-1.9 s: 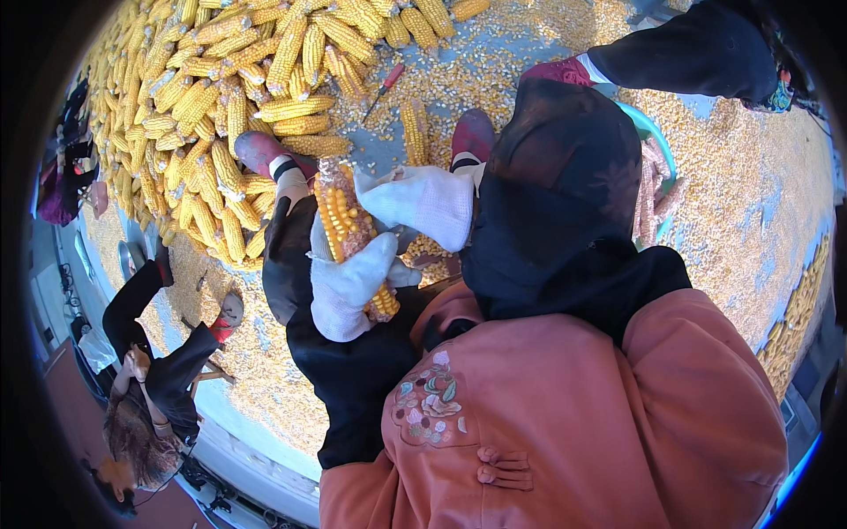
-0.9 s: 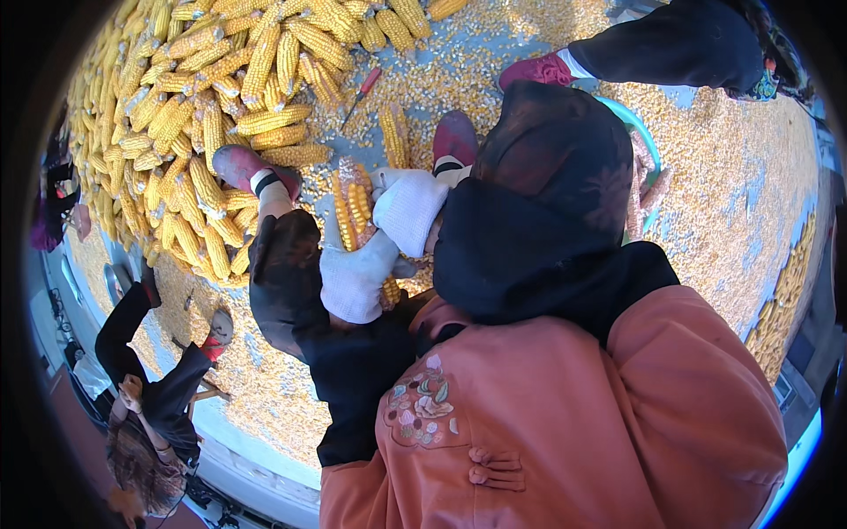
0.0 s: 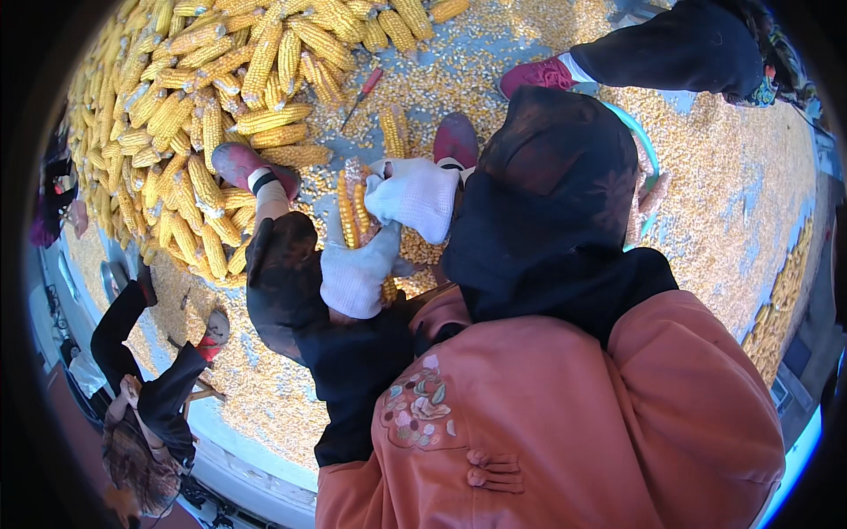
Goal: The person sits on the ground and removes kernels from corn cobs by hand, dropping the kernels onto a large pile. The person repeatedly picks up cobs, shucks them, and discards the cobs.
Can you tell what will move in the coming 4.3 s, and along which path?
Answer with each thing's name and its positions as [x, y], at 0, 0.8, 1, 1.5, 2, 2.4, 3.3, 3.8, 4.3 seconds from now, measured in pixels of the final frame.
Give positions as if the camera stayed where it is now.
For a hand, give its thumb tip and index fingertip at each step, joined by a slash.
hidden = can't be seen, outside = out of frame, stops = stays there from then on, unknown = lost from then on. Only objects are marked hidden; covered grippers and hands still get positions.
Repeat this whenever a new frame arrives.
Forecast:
partly shelled yellow corn cob: [361, 227] [369, 228] [363, 228] [365, 230] [363, 233] [361, 239] [361, 262] [338, 272] [363, 310]
left hand: [402, 223]/[378, 202] [396, 223]/[371, 197] [394, 224]/[370, 200] [393, 225]/[367, 203] [392, 226]/[371, 206] [388, 232]/[368, 210] [320, 233]/[373, 207] [267, 285]/[286, 253] [253, 293]/[279, 265]
right hand: [371, 212]/[371, 203] [381, 205]/[382, 199] [386, 207]/[379, 197] [346, 189]/[352, 197] [340, 201]/[347, 200] [334, 201]/[335, 202] [338, 184]/[334, 188] [375, 215]/[356, 208] [386, 299]/[379, 280]

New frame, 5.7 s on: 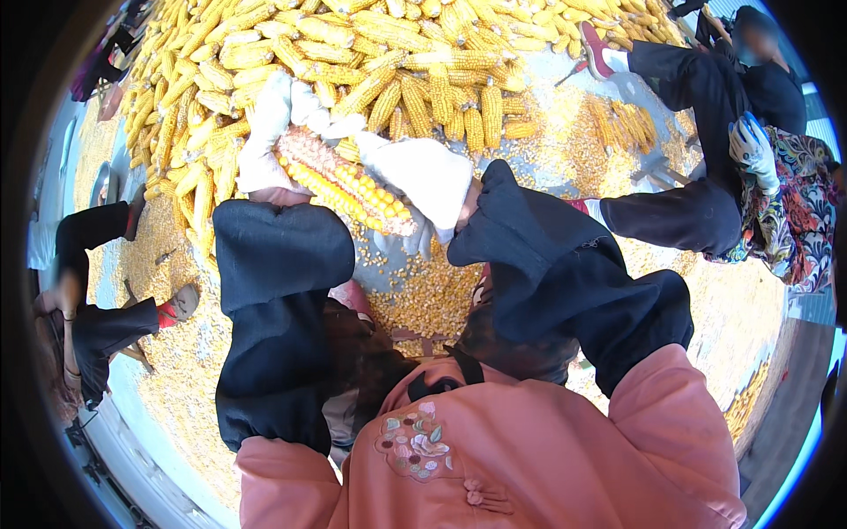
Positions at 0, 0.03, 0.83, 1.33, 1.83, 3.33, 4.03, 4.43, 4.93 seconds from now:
partly shelled yellow corn cob: [343, 181] [341, 184] [340, 183] [311, 180] [315, 178] [364, 126] [370, 164] [364, 177] [392, 163]
left hand: [271, 96]/[289, 83] [268, 98]/[285, 87] [281, 99]/[297, 107] [247, 115]/[257, 117] [244, 105]/[253, 108] [390, 138]/[395, 123] [336, 104]/[353, 105] [303, 112]/[331, 110] [350, 134]/[369, 110]
right hand: [376, 178]/[359, 156] [374, 182]/[356, 158] [358, 169]/[359, 151] [338, 183]/[332, 158] [390, 155]/[371, 129] [371, 195]/[378, 199] [373, 215]/[380, 205] [371, 227]/[381, 216] [403, 206]/[415, 184]

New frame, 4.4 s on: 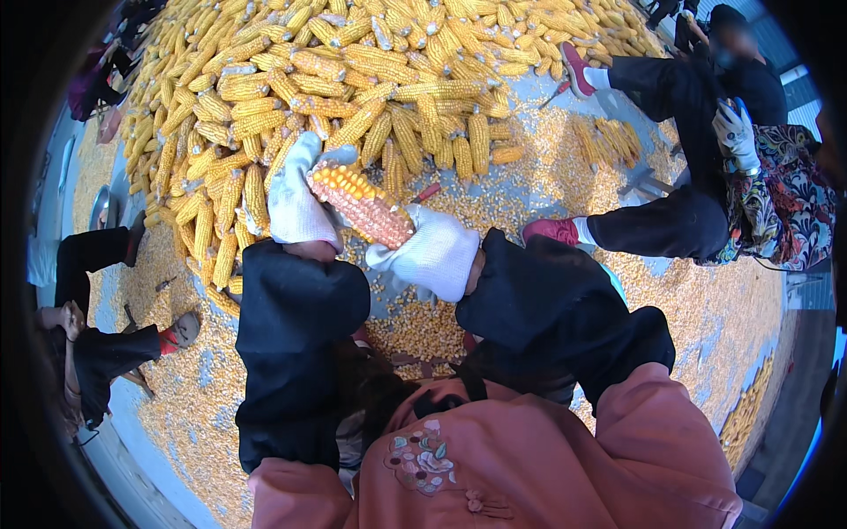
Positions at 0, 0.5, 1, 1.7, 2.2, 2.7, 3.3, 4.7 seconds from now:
partly shelled yellow corn cob: [363, 205] [388, 192] [391, 196] [389, 195] [394, 200] stops
left hand: [304, 143]/[330, 142] [350, 165]/[365, 142] [354, 198]/[376, 153] [333, 192]/[376, 151] [341, 185]/[385, 158] [360, 190]/[381, 170] [352, 188]/[383, 163] [365, 196]/[386, 167]
right hand: [370, 252]/[379, 241] [399, 232]/[410, 211] [399, 237]/[399, 218] [398, 243]/[425, 218] [400, 244]/[427, 214] [406, 247]/[433, 218] [405, 242]/[428, 218] [408, 239]/[433, 218]

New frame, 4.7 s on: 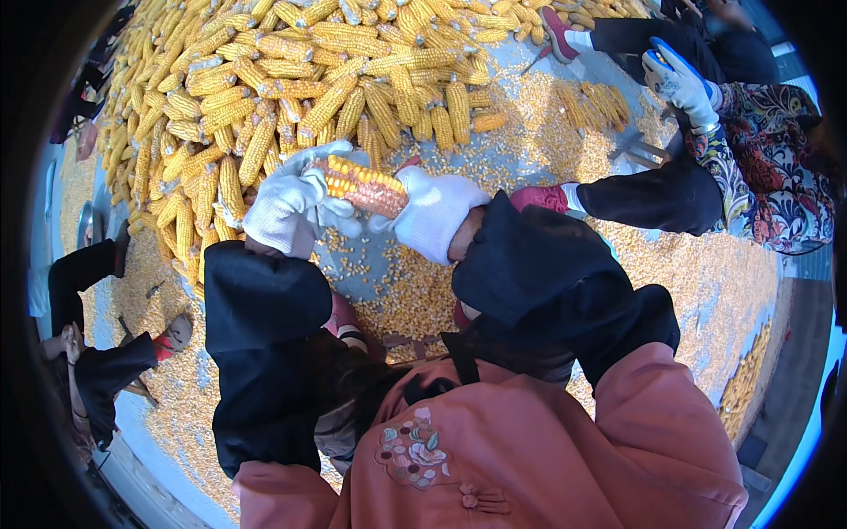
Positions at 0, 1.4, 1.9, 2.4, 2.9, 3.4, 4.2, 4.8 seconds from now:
left hand: [324, 181]/[349, 147] [348, 215]/[353, 168] [354, 214]/[347, 171] [332, 192]/[341, 142] [313, 136]/[344, 134] [361, 150]/[357, 143] [371, 169]/[363, 148] [346, 174]/[355, 146]
right hand: [380, 221]/[406, 195] [412, 216]/[416, 204] [401, 223]/[409, 202] [361, 242]/[391, 244] [359, 236]/[377, 242] [374, 219]/[382, 198] [385, 226]/[392, 199] [366, 229]/[379, 199]

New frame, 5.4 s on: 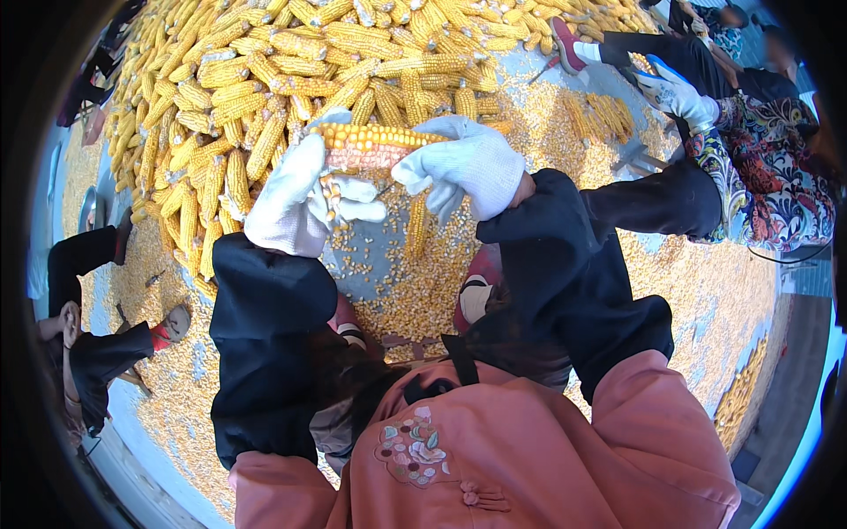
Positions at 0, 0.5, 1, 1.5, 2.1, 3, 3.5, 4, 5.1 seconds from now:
partly shelled yellow corn cob: [384, 148] [406, 150] [386, 208] [365, 192] [416, 194] [341, 199] [355, 216] stops
left hand: [312, 144]/[348, 126] [392, 201]/[412, 179] [373, 147]/[398, 145] [307, 118]/[323, 139] [446, 217]/[444, 191] [294, 120]/[310, 135] [323, 119]/[332, 142] [320, 121]/[328, 124] [311, 119]/[322, 126]
right hand: [410, 169]/[405, 143] [440, 124]/[440, 139] [389, 190]/[374, 163] [423, 164]/[413, 132] [401, 124]/[386, 130] [378, 232]/[345, 206] [378, 222]/[362, 200] [377, 229]/[360, 203] [379, 231]/[370, 213]

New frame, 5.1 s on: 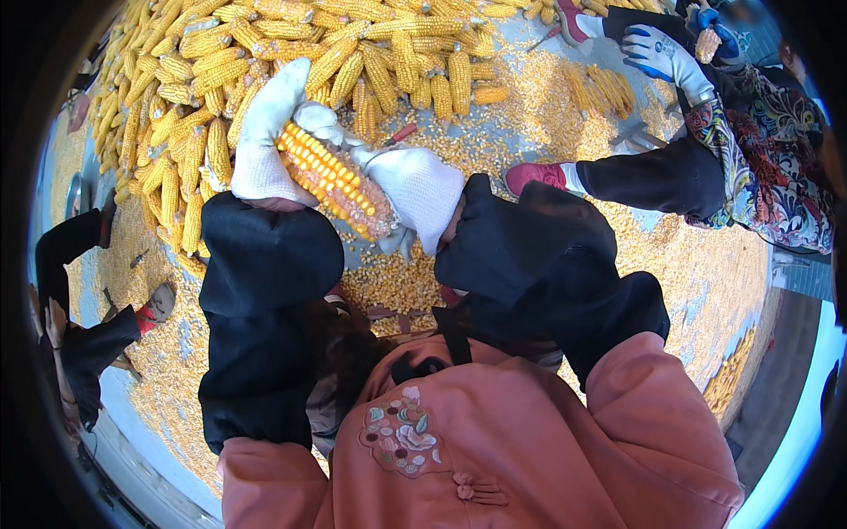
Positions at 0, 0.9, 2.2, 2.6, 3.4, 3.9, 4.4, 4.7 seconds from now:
partly shelled yellow corn cob: [333, 180] [324, 183] [340, 185] [343, 181] [377, 157] [370, 154] [373, 157] [380, 151]
left hand: [289, 73]/[301, 81] [294, 81]/[308, 78] [319, 71]/[326, 102] [318, 76]/[331, 102] [401, 173]/[406, 166] [357, 172]/[379, 132] [347, 130]/[352, 105] [346, 127]/[338, 120]
right hand: [361, 195]/[352, 176] [358, 159]/[340, 146] [331, 214]/[321, 214] [353, 228]/[332, 218] [365, 224]/[373, 228] [349, 202]/[350, 207] [345, 202]/[354, 194] [362, 208]/[367, 188]

